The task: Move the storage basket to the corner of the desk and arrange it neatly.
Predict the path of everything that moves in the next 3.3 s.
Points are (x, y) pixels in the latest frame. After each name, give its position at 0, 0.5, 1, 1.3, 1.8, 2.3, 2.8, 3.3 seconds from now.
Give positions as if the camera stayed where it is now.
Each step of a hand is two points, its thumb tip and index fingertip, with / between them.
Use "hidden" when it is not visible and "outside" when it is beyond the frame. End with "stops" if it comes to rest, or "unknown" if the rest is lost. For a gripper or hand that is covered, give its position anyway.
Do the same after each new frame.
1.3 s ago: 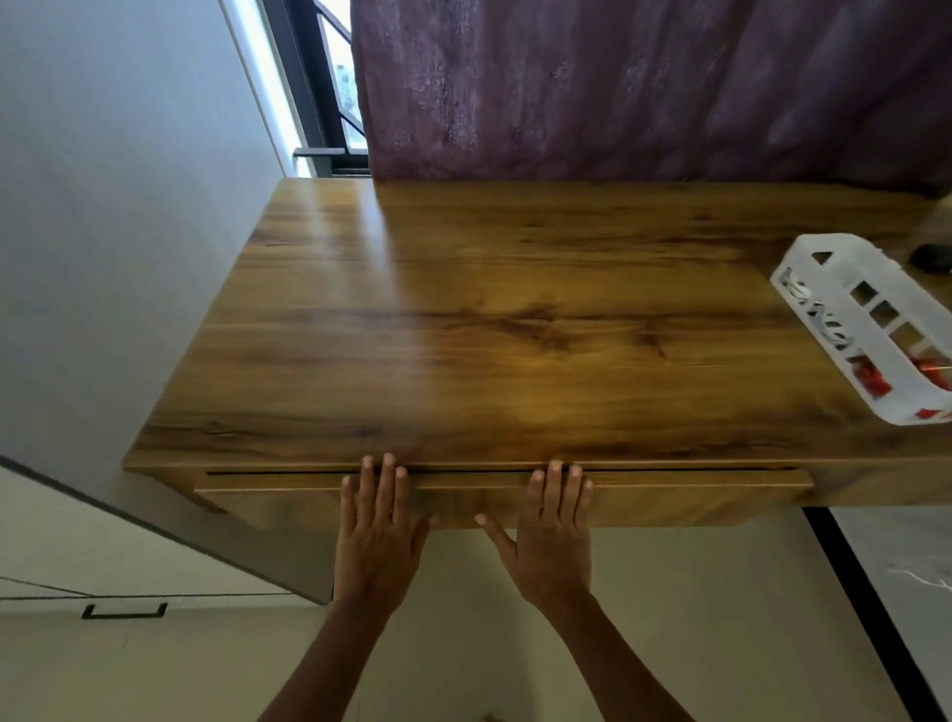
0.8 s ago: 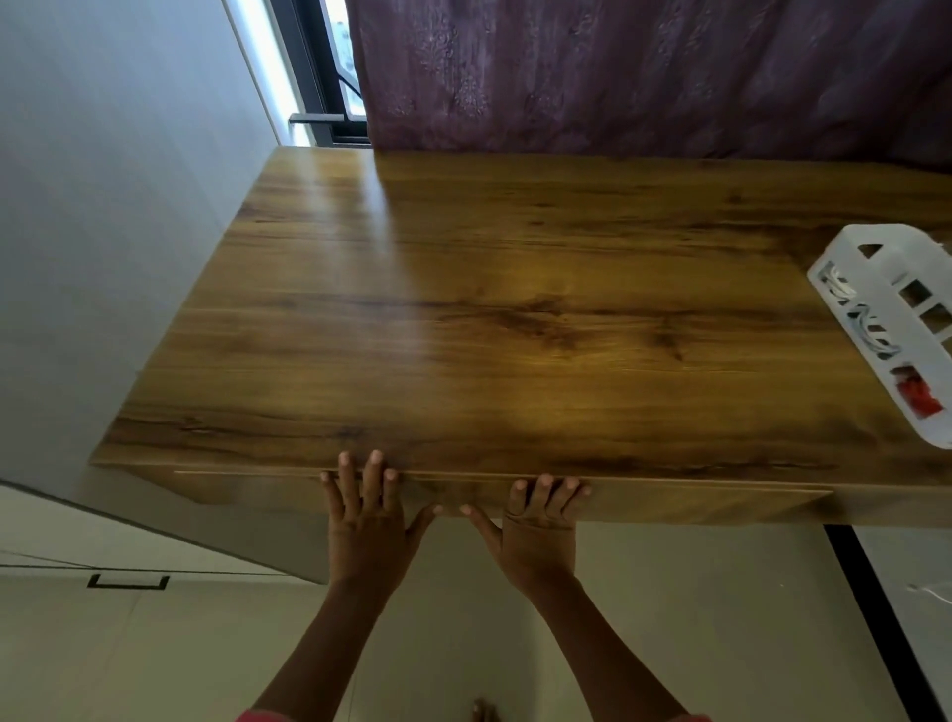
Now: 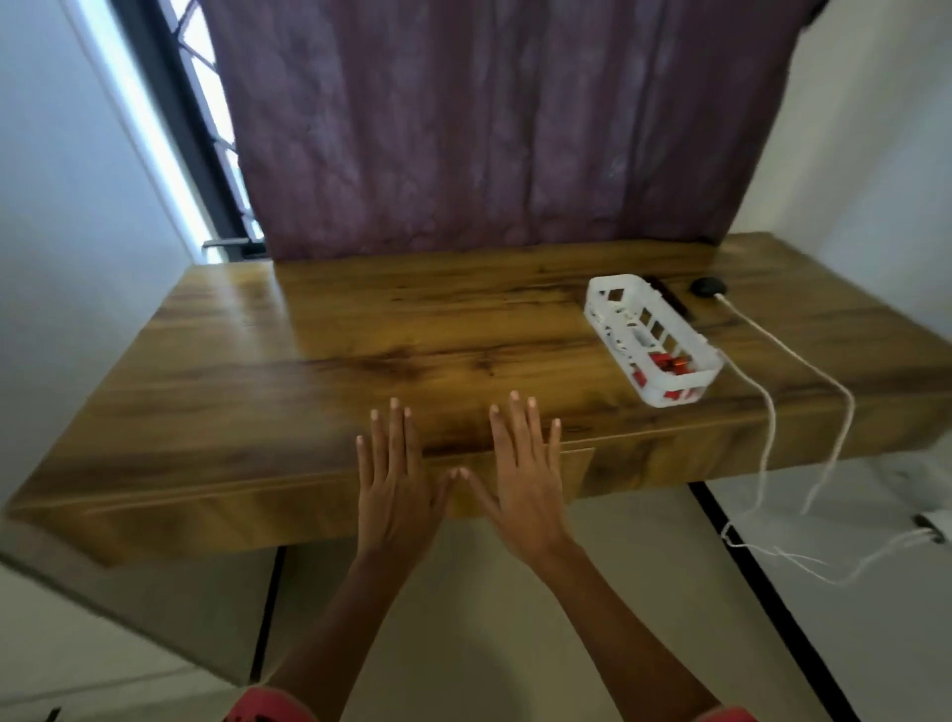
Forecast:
white plastic basket with cables: (652, 341) (652, 341) (651, 339) (670, 311) (828, 275) (865, 299) (876, 285) (884, 287)
left hand: (465, 456)/(411, 414) (676, 339)/(620, 305) (651, 340)/(644, 317) (675, 313)/(678, 286) (855, 291)/(838, 258) (896, 307)/(863, 281) (865, 286)/(854, 280) (881, 284)/(860, 274)
right hand: (472, 454)/(507, 400) (697, 323)/(720, 300) (701, 331)/(684, 323) (722, 308)/(705, 294) (898, 262)/(887, 258) (926, 293)/(921, 285) (891, 305)/(873, 293) (891, 333)/(888, 299)

